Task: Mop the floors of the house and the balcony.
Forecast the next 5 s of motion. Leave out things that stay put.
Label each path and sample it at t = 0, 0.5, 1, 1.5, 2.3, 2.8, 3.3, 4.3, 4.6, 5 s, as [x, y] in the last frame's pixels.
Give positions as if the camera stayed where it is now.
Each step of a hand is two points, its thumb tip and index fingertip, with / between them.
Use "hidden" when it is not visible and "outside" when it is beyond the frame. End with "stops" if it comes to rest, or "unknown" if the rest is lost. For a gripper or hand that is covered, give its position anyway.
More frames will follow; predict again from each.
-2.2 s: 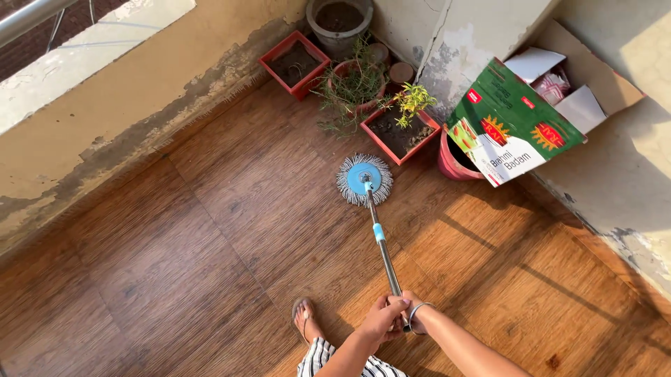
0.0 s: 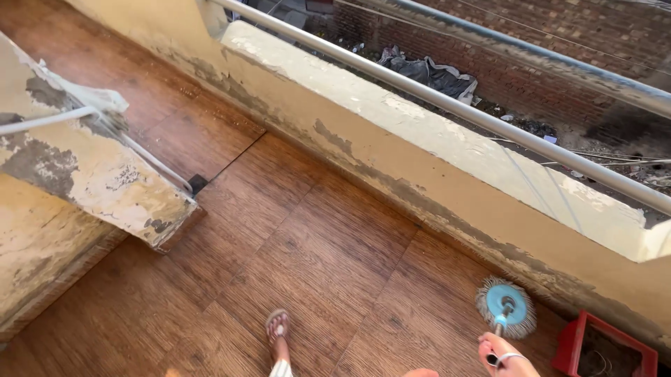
spin mop with blue round head and metal handle: [500, 323] [286, 188] [241, 154] [230, 178] [306, 200] [455, 319] [483, 311] [212, 217] [260, 242] [380, 327]
left hand: [426, 357]/[420, 357] [282, 222]/[283, 230] [243, 185]/[247, 195] [263, 202]/[242, 202] [319, 243]/[311, 233] [385, 347]/[385, 339] [376, 344]/[372, 342] [228, 260]/[215, 253] [264, 308]/[261, 305] outside/[340, 376]
right hand: [483, 337]/[488, 343] [293, 244]/[292, 249] [252, 199]/[258, 202] [255, 213]/[259, 215] [320, 260]/[321, 258] outside [444, 340]/[446, 345] [215, 275]/[216, 277] [245, 314]/[248, 318] outside

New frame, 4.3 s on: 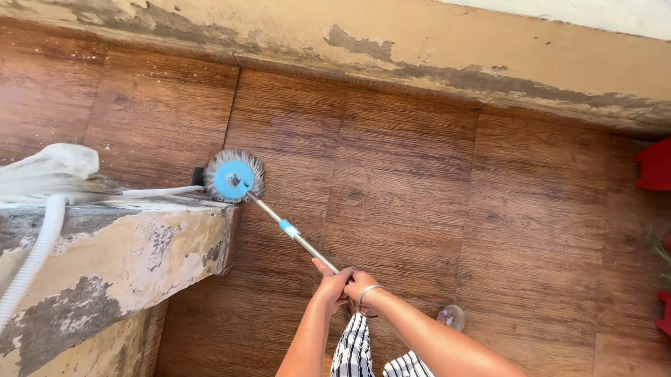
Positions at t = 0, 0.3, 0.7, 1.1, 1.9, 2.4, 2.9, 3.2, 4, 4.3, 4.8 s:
spin mop with blue round head and metal handle: [288, 228] [358, 226] [536, 252] outside [396, 273] [323, 309] [512, 343] [639, 370] [473, 375] [338, 339] outside
left hand: [348, 268]/[317, 262] [413, 293]/[395, 285] [539, 330]/[519, 312] outside/[555, 358] [420, 359]/[394, 327] [373, 368]/[342, 342] outside outside outside outside outside
right hand: [343, 290]/[344, 290] [403, 310]/[409, 313] [534, 334]/[536, 347] [661, 324]/[661, 332] outside outside outside outside outside outside outside

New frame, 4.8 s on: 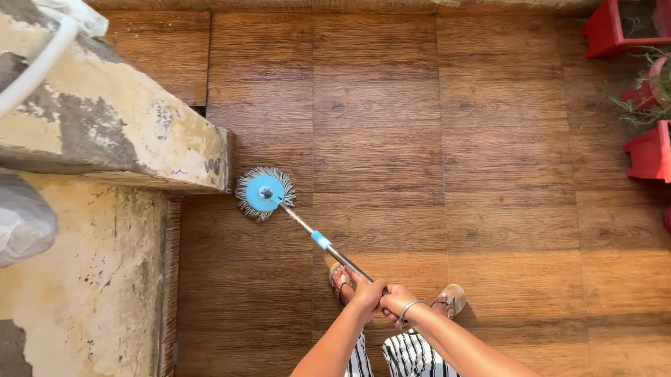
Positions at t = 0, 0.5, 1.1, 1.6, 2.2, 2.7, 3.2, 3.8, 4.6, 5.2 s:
spin mop with blue round head and metal handle: [320, 240] [493, 214] outside [552, 210] [391, 220] [277, 290] [320, 321] [242, 319] [294, 269] [293, 299]
left hand: [383, 284]/[346, 271] [504, 284]/[475, 246] [648, 319]/[609, 301] [577, 297]/[557, 285] [427, 284]/[407, 269] [341, 321]/[309, 317] [381, 353]/[343, 346] [289, 352]/[292, 351] [341, 304]/[331, 283] [326, 352]/[327, 323]
right hand: [377, 308]/[380, 304] [493, 292]/[496, 295] [633, 280]/[637, 286] [523, 284]/[512, 294] [419, 300]/[419, 302] [341, 347]/[339, 336] [342, 351]/[345, 341] [319, 376]/[320, 370] [367, 315]/[375, 322] [370, 355]/[377, 354]

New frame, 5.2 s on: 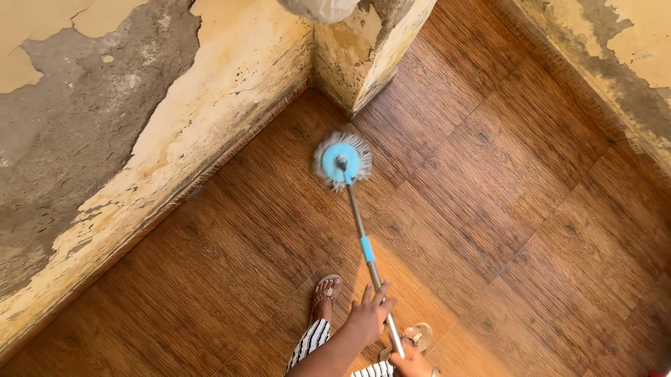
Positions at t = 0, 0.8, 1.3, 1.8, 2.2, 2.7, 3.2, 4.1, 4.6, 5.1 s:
spin mop with blue round head and metal handle: [367, 248] [318, 197] [269, 281] [321, 295] [467, 344] outside [428, 361] [337, 376] outside outside
left hand: [376, 314]/[395, 293] [324, 269]/[335, 231] [312, 348]/[301, 305] [366, 372]/[357, 316] outside outside outside outside outside outside
right hand: [390, 346]/[394, 351] [333, 279]/[336, 285] [330, 367]/[334, 352] [375, 371]/outside outside outside outside outside outside outside

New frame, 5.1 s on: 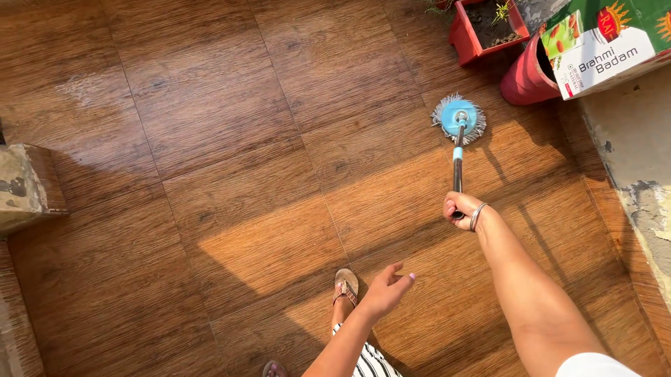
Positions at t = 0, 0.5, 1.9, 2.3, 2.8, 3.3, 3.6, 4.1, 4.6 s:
spin mop with blue round head and metal handle: [458, 153] [287, 276] [495, 220] [475, 254] outside outside outside [522, 313] outside
left hand: [414, 278]/[401, 265] [344, 332]/[325, 312] [485, 354]/[471, 335] [460, 358]/[440, 344] outside outside outside outside outside
right hand: [442, 202]/[449, 202] [324, 375]/[327, 374] [494, 273]/[492, 280] [462, 324]/[470, 329] outside outside outside [525, 372]/outside outside

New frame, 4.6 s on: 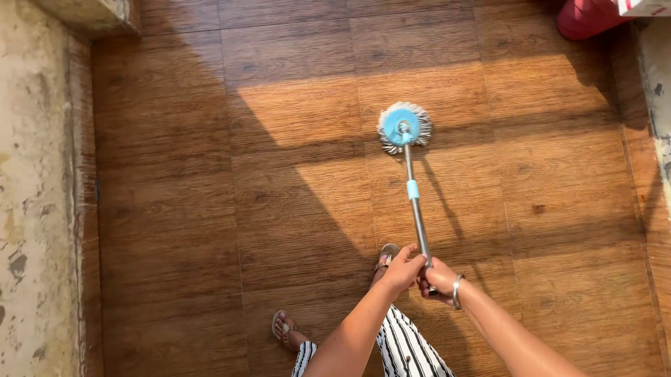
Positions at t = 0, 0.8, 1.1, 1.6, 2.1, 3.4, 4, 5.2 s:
spin mop with blue round head and metal handle: [412, 190] [166, 323] [179, 257] [102, 142] [109, 330] [117, 101] [186, 268] [249, 291]
left hand: [424, 257]/[415, 247] [233, 333]/[217, 335] [247, 278]/[232, 274] [164, 254]/[166, 248] [162, 337]/[174, 325] [164, 250]/[175, 245] [200, 305]/[212, 293] outside
right hand: [416, 268]/[417, 272] [235, 353]/[239, 357] [238, 295]/[240, 301] [156, 179]/[156, 177] [188, 336]/[194, 329] [168, 116]/[178, 125] [262, 288]/[267, 277] [297, 270]/[308, 275]

